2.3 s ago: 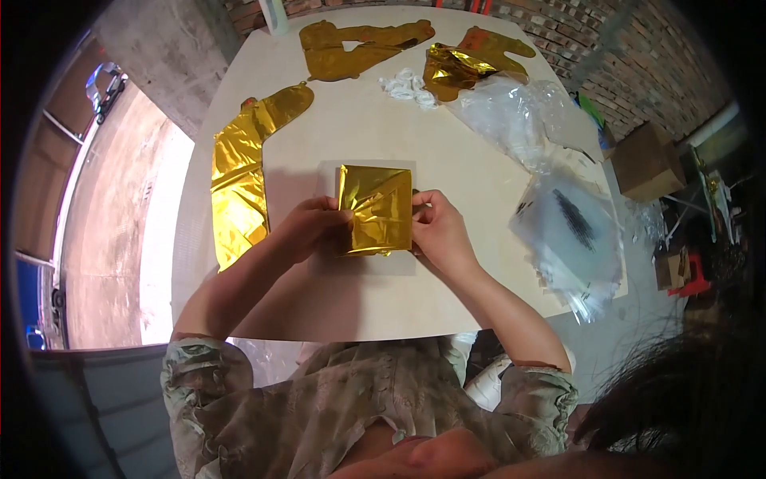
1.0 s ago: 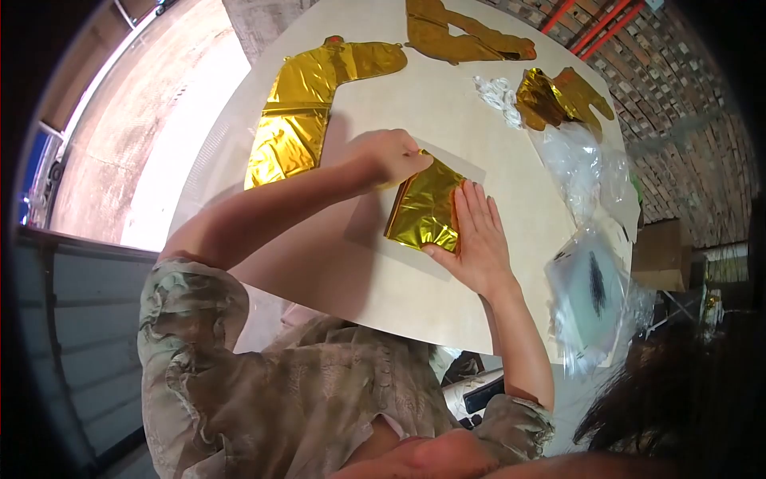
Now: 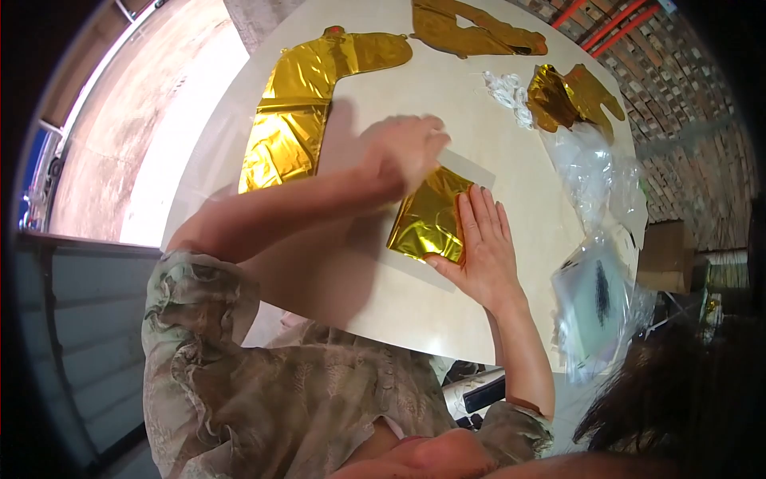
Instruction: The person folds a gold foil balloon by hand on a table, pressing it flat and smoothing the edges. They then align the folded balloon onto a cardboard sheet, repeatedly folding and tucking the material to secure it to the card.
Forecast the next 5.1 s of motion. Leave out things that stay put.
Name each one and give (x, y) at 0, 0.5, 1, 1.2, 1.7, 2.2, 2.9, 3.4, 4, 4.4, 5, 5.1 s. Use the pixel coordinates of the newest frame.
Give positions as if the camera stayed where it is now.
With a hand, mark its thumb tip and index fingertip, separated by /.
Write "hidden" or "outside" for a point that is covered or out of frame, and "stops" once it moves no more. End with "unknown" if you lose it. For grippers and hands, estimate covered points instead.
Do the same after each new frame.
folded gold foil balloon: (431, 216) (441, 219) (448, 221) (445, 223) (456, 241) (501, 249) (471, 273) (467, 269) (449, 269) stops
grey cardboard backing card: (427, 216) (427, 216) (427, 216) (432, 214) (462, 229) (519, 233) (493, 260) (487, 257) (453, 272) (454, 283) stops
left hand: (436, 173)/(438, 133) (431, 244)/(455, 188) (432, 244)/(452, 187) (431, 243)/(451, 185) (420, 204)/(414, 129) (485, 299)/(487, 306) (440, 287)/(450, 289) (431, 288)/(435, 291) (429, 273)/(423, 273) (439, 276)/(426, 278) (421, 269)/(410, 224) (443, 299)/(464, 242)
right hand: (429, 259)/(467, 195) (434, 257)/(467, 194) (467, 175)/(496, 172) (472, 184)/(481, 185) (499, 262)/(501, 257) (513, 302)/(514, 297) (519, 330)/(544, 314) (521, 323)/(518, 307) (482, 308)/(455, 327) (494, 332)/(483, 311) (482, 326)/(472, 312) (482, 326)/(471, 311)

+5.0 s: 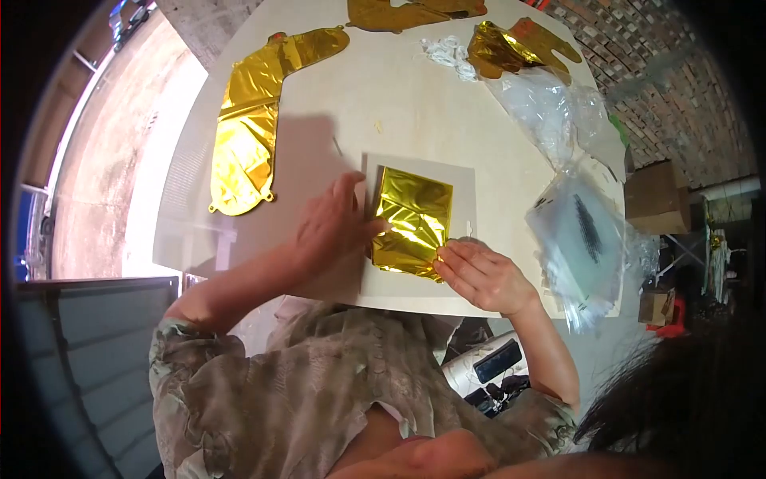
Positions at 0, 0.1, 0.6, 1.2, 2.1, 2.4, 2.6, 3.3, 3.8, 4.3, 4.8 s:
folded gold foil balloon: (410, 224) (412, 225) (412, 225) (408, 225) (412, 227) (415, 228) (409, 227) (401, 227) (407, 269) (410, 271) (387, 241)
grey cardboard backing card: (418, 231) (417, 233) (419, 231) (417, 228) (421, 230) (421, 230) (417, 229) (414, 235) (418, 270) (423, 268) (400, 241)
left hand: (380, 225)/(363, 185) (403, 247)/(407, 185) (404, 275)/(418, 210) (402, 277)/(414, 209) (407, 276)/(414, 209) (405, 277)/(414, 209) (404, 276)/(413, 209) (360, 202)/(357, 188) (353, 319)/(360, 326) (401, 275)/(400, 261) (355, 240)/(356, 217)
right hand: (457, 274)/(441, 260) (457, 274)/(441, 260) (430, 278)/(442, 201) (433, 273)/(431, 188) (584, 261)/(592, 248) (541, 259)/(545, 240) (421, 279)/(431, 226) (410, 268)/(428, 196) (413, 313)/(437, 239) (415, 312)/(439, 241) (577, 256)/(586, 241)

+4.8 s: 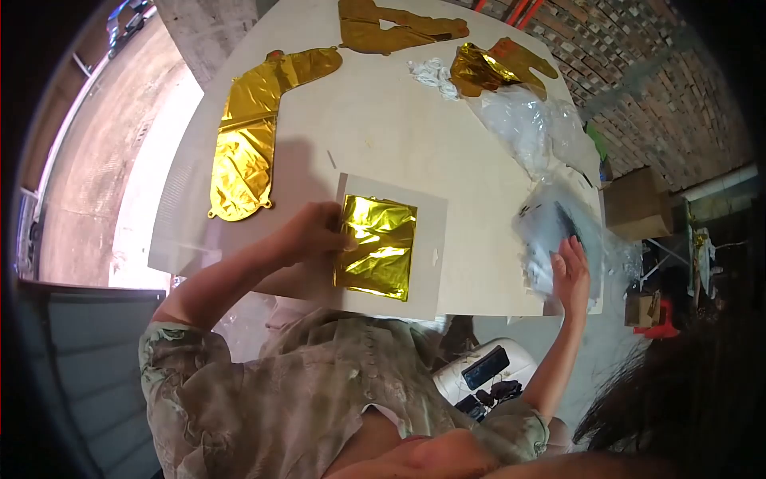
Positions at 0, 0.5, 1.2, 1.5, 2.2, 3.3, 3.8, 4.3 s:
folded gold foil balloon: (377, 247) (366, 235) (358, 212) (363, 216) (365, 217) stops
grey cardboard backing card: (389, 248) (381, 238) (372, 219) stops
clear plastic bag with printed text: (555, 237) (542, 246) (456, 240) (437, 238) stops
left hand: (348, 245)/(348, 225) (341, 231)/(341, 218) (334, 213)/(333, 201) (336, 220)/(336, 210) (340, 219)/(330, 214) (342, 219)/(333, 216) (340, 223)/(330, 218) (338, 219)/(322, 220)
right hand: (556, 257)/(564, 242) (561, 247)/(562, 241) (442, 224)/(452, 204) (419, 171)/(415, 166) (394, 187)/(398, 192) (394, 206)/(404, 191) (401, 205)/(412, 205) (396, 211)/(401, 204)

